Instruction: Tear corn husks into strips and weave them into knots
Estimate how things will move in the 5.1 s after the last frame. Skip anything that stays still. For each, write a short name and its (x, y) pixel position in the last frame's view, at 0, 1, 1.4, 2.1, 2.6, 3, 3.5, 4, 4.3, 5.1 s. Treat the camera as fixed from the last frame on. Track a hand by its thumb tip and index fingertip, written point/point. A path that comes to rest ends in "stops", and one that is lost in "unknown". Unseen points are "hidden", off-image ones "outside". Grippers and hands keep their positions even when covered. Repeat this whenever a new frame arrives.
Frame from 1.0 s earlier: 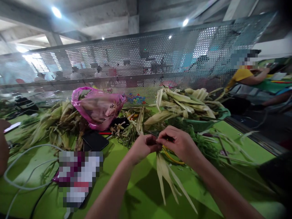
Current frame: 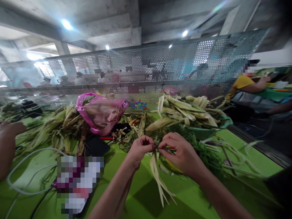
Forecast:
bundle of pale corn husk strips: (155, 162) (160, 161) (150, 165) (149, 163) (146, 162) (144, 163) (146, 163) (150, 156) stops
left hand: (158, 146)/(153, 144) (156, 148)/(156, 142) (154, 144)/(156, 143) (154, 144)/(158, 143) (151, 142)/(152, 140) (151, 146)/(153, 144) (156, 146)/(156, 145) (153, 139)/(151, 141) (151, 137)/(149, 141) (155, 140)/(153, 143)
right hand: (161, 148)/(160, 150) (161, 148)/(161, 150) (161, 146)/(161, 147) (161, 145)/(160, 144) (161, 149)/(161, 153) (165, 141)/(162, 131) (160, 142)/(161, 143) (162, 142)/(163, 143) (163, 143)/(165, 145) (164, 142)/(167, 143)

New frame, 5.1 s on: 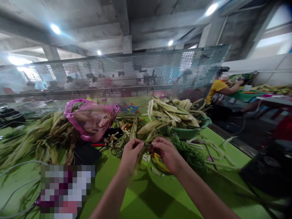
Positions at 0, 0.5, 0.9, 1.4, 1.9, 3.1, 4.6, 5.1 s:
bundle of pale corn husk strips: (140, 157) (139, 158) (138, 159) (136, 161) (140, 165) (141, 168) (143, 159) (138, 157)
left hand: (145, 143)/(143, 145) (143, 141)/(140, 144) (142, 141)/(140, 143) (143, 141)/(141, 143) (147, 151)/(147, 149) (146, 147)/(148, 146) (143, 142)/(142, 143) (137, 138)/(136, 141)
right hand: (153, 144)/(156, 145) (153, 142)/(155, 144) (149, 143)/(152, 145) (151, 142)/(154, 145) (149, 143)/(150, 144) (149, 143)/(152, 146) (150, 145)/(150, 147) (154, 143)/(159, 148)

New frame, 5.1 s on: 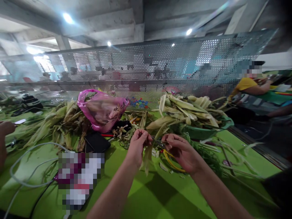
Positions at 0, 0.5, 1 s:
left hand: (148, 132)/(147, 136) (148, 132)/(145, 136) (159, 139)/(156, 137)
right hand: (167, 140)/(172, 146) (164, 138)/(168, 144) (158, 142)/(158, 142)

